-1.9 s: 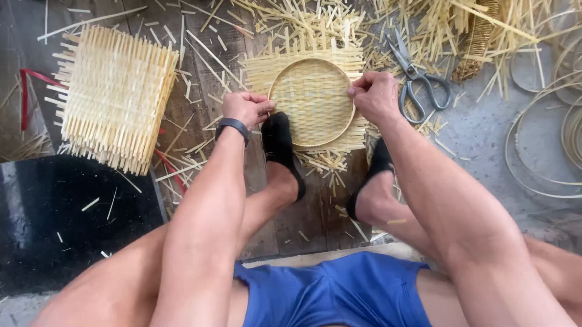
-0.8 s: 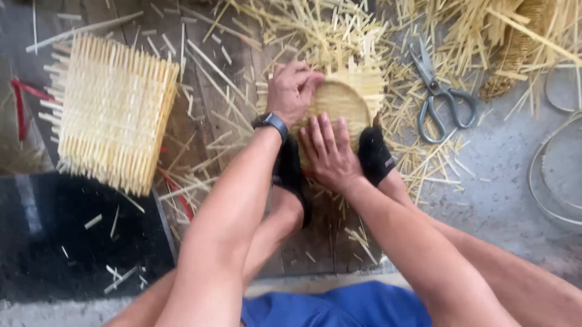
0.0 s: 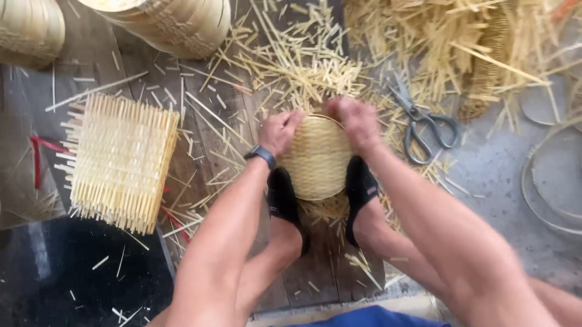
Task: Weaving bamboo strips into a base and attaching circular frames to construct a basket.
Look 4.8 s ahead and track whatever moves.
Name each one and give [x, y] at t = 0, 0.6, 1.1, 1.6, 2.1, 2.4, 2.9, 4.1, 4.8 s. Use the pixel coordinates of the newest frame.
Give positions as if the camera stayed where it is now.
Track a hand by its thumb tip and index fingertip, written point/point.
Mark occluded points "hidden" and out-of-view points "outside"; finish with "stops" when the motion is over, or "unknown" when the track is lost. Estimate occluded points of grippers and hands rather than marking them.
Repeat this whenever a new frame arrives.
woven bamboo mat: [317, 156] [312, 147] [318, 141] [328, 140] [331, 144] [331, 147] [337, 145] [335, 150] [334, 144]
round dark wooden mold: hidden [312, 137] [326, 145] [332, 145] [333, 149] [333, 150] [337, 147] [334, 150] [332, 144]
large metal scissors: [416, 115] [416, 115] [405, 120] [387, 133] [377, 126] [385, 126] stops
left hand: [303, 114]/[300, 112] [300, 174]/[312, 169] [340, 159]/[331, 114] [364, 151]/[316, 120] [356, 161]/[333, 121] [349, 171]/[343, 125] [355, 164]/[324, 121] [330, 182]/[353, 139] [348, 166]/[341, 123]
right hand: [340, 102]/[331, 101] [433, 148]/[434, 141] [405, 150]/[417, 137] [382, 148]/[403, 130] [386, 133]/[405, 124] [388, 131]/[408, 122] [390, 131]/[408, 117] [389, 126]/[403, 118] [399, 130]/[411, 130]

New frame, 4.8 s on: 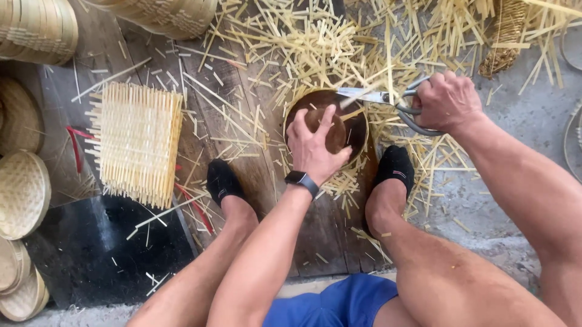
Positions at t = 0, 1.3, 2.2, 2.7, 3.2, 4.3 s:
bamboo hoop: hidden hidden [337, 138] [341, 135] [342, 134] [331, 125]
round dark wooden mold: [326, 129] [329, 136] [338, 140] [341, 135] [341, 133] [345, 130]
large metal scissors: [391, 98] [388, 100] [454, 55] stops
left hand: [346, 151]/[332, 107] [340, 158]/[333, 108] [336, 94]/[332, 96] [297, 91]/[295, 103] [303, 134]/[298, 131] [310, 127]/[311, 110]
right hand: [416, 104]/[434, 102] [414, 105]/[428, 102] [375, 126]/[376, 120] [380, 132]/[386, 128] [381, 139]/[382, 137] [344, 143]/[366, 108]

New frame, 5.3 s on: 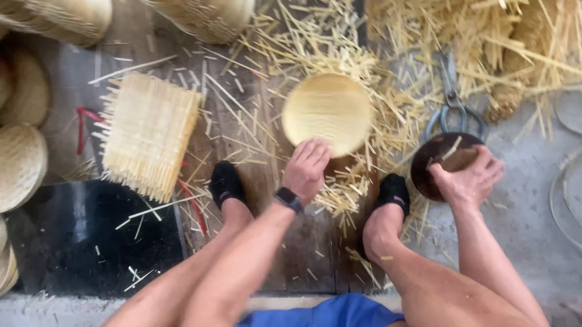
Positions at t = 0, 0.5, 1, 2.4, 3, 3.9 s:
woven bamboo mat: [327, 114] outside outside hidden hidden hidden
bamboo hoop: [327, 114] outside outside hidden hidden hidden
round dark wooden mold: [448, 165] [445, 169] [442, 174] [309, 145] hidden hidden
woven bamboo mat: [150, 134] [150, 134] [150, 134] [185, 117] [303, 152] [352, 134]
left hand: [314, 156]/[325, 143] outside [170, 4]/outside [209, 153]/[210, 154] [277, 153]/[274, 147] [198, 141]/[181, 134]
right hand: [437, 166]/[476, 151] [435, 170]/[477, 152] [438, 172]/[480, 154] [376, 138]/[364, 141] [339, 150]/[351, 140] [575, 172]/outside

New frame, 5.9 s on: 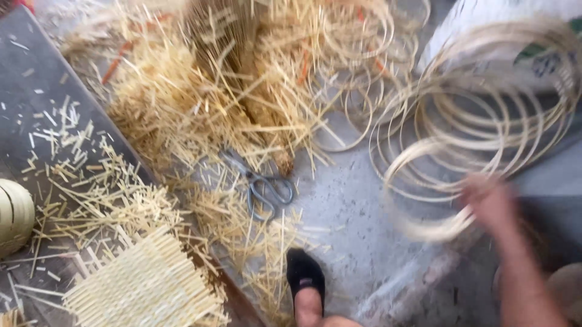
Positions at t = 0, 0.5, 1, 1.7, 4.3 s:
bundle of bamboo hoops: [432, 189] [356, 228] stops
bunch of small bamboo hoops: [373, 100] [373, 100] [381, 77] [405, 195] [365, 201]
right hand: [472, 194]/[464, 186] [359, 157]/[358, 98] [373, 111]/[373, 96] [413, 229]/[406, 224] [291, 169]/[270, 147]

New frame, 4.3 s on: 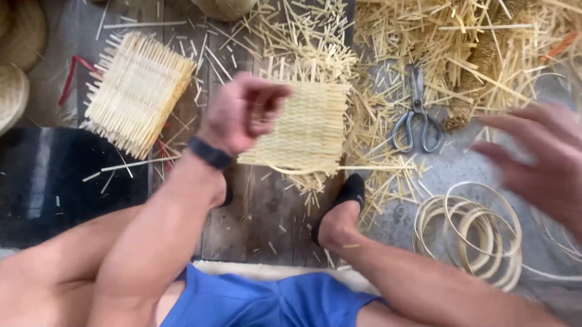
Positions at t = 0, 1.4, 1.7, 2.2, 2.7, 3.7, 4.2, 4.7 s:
woven bamboo mat: [298, 123] [298, 123] [298, 123] [298, 123] [298, 123] [300, 111] [315, 101] [309, 109]
bamboo hoop: [296, 159] [312, 132] [301, 111] [310, 126] [309, 132] [309, 131] [318, 131] [315, 128]
left hand: [261, 78]/[281, 96] [265, 87]/[269, 105] [256, 90]/[263, 101] [272, 123]/[270, 119] [273, 129]/[270, 125] [303, 95]/[304, 92] [310, 92]/[314, 89] [310, 87]/[315, 89]
right hand: [472, 156]/[486, 123] [363, 88]/[363, 114] [346, 98]/[343, 107] [346, 127]/[354, 118] [346, 129]/[351, 127] [282, 163]/[290, 118] [288, 162]/[287, 130] [321, 96]/[318, 85]

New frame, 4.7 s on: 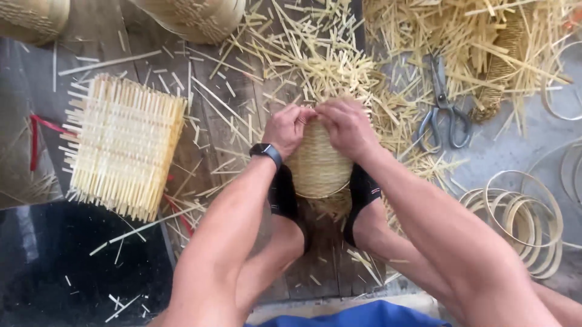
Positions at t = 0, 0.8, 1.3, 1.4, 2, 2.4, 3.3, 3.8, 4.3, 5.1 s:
round dark wooden mold: hidden [316, 145] [308, 151] [311, 151] [330, 150] [338, 154] [339, 151] [336, 151] [332, 151] [333, 148]
large metal scissors: [442, 103] [442, 103] [422, 115] [424, 121] [378, 135] [381, 134] [380, 130] [388, 131] stops
woven bamboo mat: [320, 154] [341, 135] [311, 148] [312, 147] [334, 149] [342, 148] [341, 149] [338, 147] stops
left hand: [307, 109]/[312, 108] [317, 152]/[315, 137] [332, 157]/[293, 128] [334, 158]/[298, 122] [358, 163]/[312, 127] [348, 168]/[330, 121] [354, 168]/[319, 123] [351, 173]/[341, 120] [353, 171]/[334, 120] [353, 167]/[337, 121]
right hand: [324, 122]/[319, 109] [483, 156]/[484, 155] [414, 152]/[436, 136] [418, 155]/[430, 146] [381, 153]/[403, 133] [393, 143]/[412, 136] [397, 139]/[413, 138] [399, 143]/[418, 138] [400, 144]/[412, 131] [398, 137]/[414, 132]

